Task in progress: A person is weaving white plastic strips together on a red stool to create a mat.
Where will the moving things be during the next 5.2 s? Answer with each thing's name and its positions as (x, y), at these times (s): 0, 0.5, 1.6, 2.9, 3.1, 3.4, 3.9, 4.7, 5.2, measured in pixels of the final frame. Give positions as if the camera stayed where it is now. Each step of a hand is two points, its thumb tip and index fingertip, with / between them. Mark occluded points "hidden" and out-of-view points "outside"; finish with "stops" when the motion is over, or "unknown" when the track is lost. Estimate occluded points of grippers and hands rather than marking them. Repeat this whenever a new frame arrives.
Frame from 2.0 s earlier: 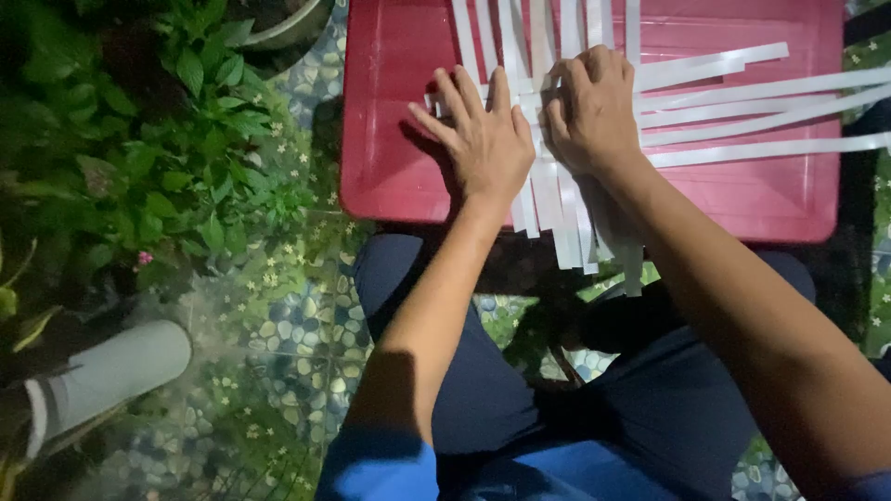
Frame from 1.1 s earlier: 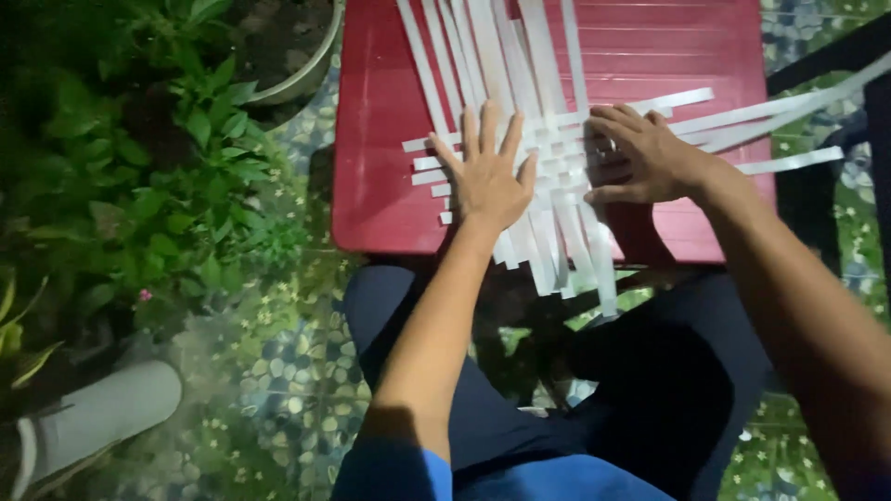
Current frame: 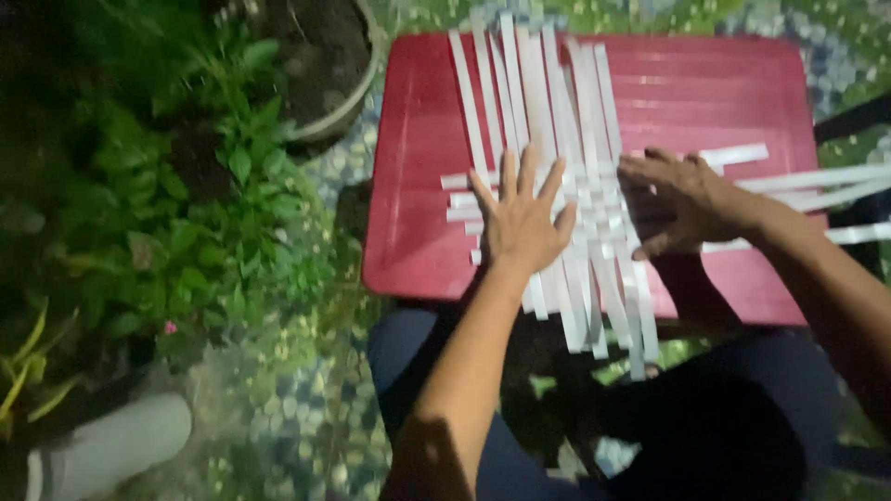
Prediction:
left hand: (575, 204)/(562, 156) (574, 203)/(562, 157) (579, 201)/(567, 155) (642, 214)/(632, 164) (637, 222)/(627, 175) (632, 222)/(629, 177) (638, 220)/(639, 176) (638, 224)/(635, 180) (631, 226)/(636, 188)
right hand: (644, 258)/(619, 158) (645, 256)/(628, 164) (634, 266)/(620, 163) (636, 259)/(642, 158) (747, 250)/(795, 164) outside outside unknown

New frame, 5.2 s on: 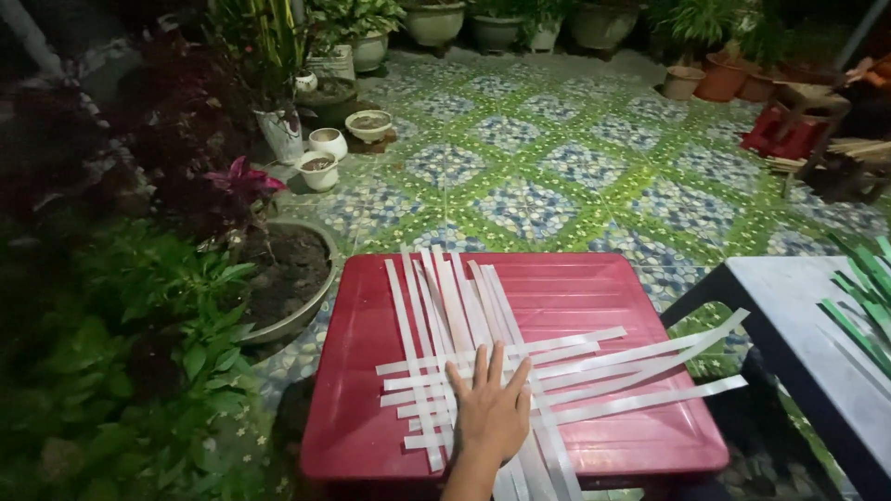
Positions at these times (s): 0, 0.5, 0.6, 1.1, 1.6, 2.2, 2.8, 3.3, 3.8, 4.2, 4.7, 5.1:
woven mat of white plastic strips: (476, 390) (479, 389) (480, 393) (463, 392) (462, 391) (455, 389) (452, 388) (456, 387) (455, 388) (463, 386) (459, 388) (473, 384)
single white plastic strip: hidden hidden hidden (680, 418) (659, 405) (624, 389) (615, 384) (635, 390) (643, 389) (638, 380) (634, 377) (626, 398)
left hand: (531, 389)/(531, 358) (528, 385)/(527, 354) (531, 393)/(529, 359) (553, 431)/(534, 376) (563, 471)/(543, 434) (510, 462)/(488, 437) (504, 466)/(494, 456) (509, 466)/(498, 457) (554, 475)/(521, 422) (566, 472)/(513, 433) (517, 451)/(511, 444) (512, 469)/(511, 448)

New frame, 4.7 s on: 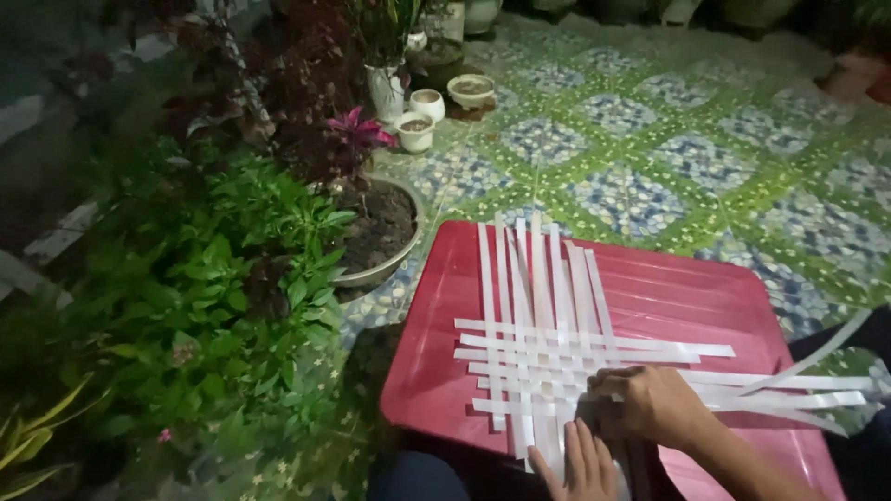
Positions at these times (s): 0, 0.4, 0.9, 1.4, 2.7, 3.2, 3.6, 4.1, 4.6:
woven mat of white plastic strips: (548, 370) (557, 370) (557, 368) (552, 369) (561, 377) (562, 371) (560, 373) (563, 371) (566, 371)
single white plastic strip: (766, 409) (753, 429) (744, 447) (802, 460) hidden hidden hidden hidden hidden
left hand: (604, 450)/(597, 440) (577, 462)/(580, 441) (584, 465)/(575, 445) (605, 465)/(603, 463) (675, 479)/(623, 404) (615, 356)/(613, 307) (648, 402)/(628, 340) (639, 412)/(634, 351) (654, 403)/(638, 350)
right hand: (597, 419)/(590, 399) (559, 421)/(546, 383) (558, 412)/(550, 388) (601, 422)/(579, 385) (742, 435)/(739, 417) (640, 448)/(629, 373) (639, 441)/(626, 356) (655, 414)/(647, 357) (787, 379)/(792, 403)

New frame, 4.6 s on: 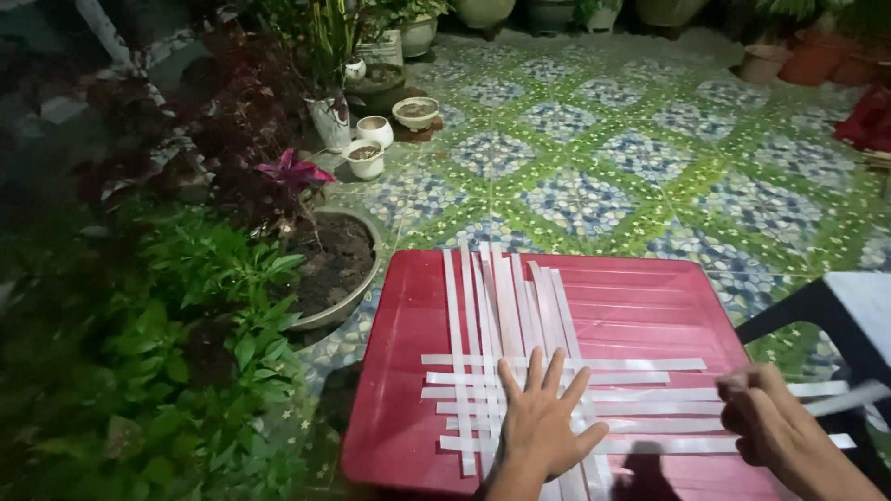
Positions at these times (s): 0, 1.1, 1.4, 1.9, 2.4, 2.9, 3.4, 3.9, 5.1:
single white plastic strip: hidden (667, 478) (640, 466) (627, 475) (656, 496) (657, 487) (661, 500) (662, 480) (632, 450)
left hand: (609, 423)/(590, 367) (607, 425)/(587, 368) (601, 420)/(589, 368) (584, 407)/(589, 368) stops
right hand: (728, 378)/(736, 402) (663, 478)/(649, 459) (636, 459)/(638, 457) (620, 471)/(631, 470) (656, 496)/(665, 488) (659, 493)/(671, 491) outside/(675, 500) (657, 486)/(670, 487) (632, 459)/(632, 447)

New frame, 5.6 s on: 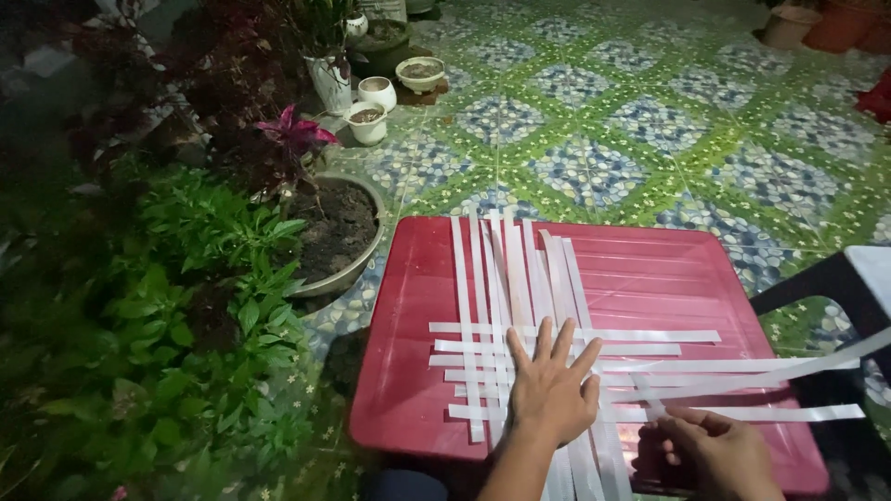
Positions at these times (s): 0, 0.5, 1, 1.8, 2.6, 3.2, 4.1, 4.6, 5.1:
single white plastic strip: (654, 409) (716, 405) (769, 409) (681, 402) (623, 414) (645, 409) (635, 396) stops
left hand: (599, 376)/(601, 337) (598, 377)/(600, 338) (599, 376)/(602, 338) (598, 377)/(599, 338) (600, 376)/(584, 331) (599, 378)/(607, 342) (598, 377)/(605, 348) (596, 377)/(600, 356) (593, 376)/(599, 362)
right hand: (661, 417)/(661, 415) (718, 420)/(724, 419) (764, 418)/(781, 423) (680, 403)/(689, 401) (624, 400)/(620, 380) (658, 424)/(658, 407) (619, 355)/(619, 327) (603, 341)/(607, 335) (605, 337)/(619, 334)

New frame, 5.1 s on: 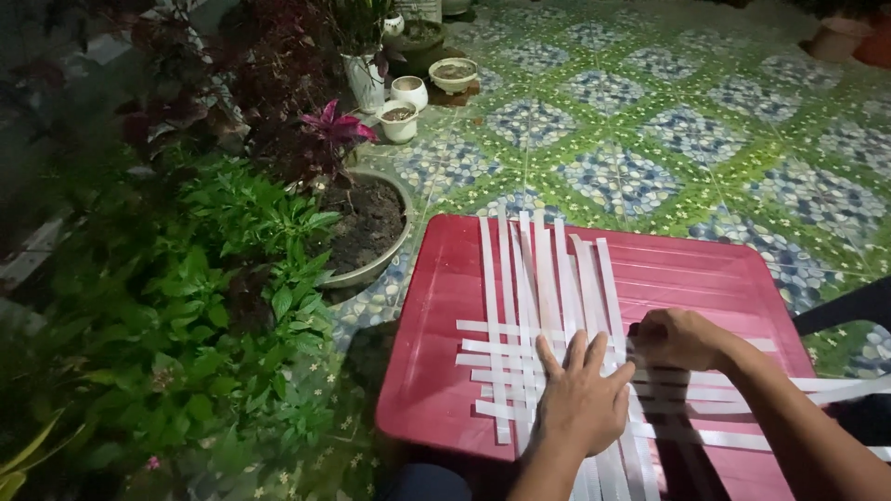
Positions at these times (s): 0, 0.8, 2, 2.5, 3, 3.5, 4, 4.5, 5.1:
single white plastic strip: (668, 413) (678, 421) hidden (657, 403) (641, 395) (642, 395) (638, 390) (640, 388) (632, 355)
left hand: (624, 387)/(630, 374) (620, 385)/(630, 359) (620, 387)/(630, 358) (624, 392)/(635, 364) (624, 391)/(634, 364) (627, 392)/(639, 364) (626, 393)/(643, 366) (628, 393)/(642, 365) (591, 467)/(581, 413)

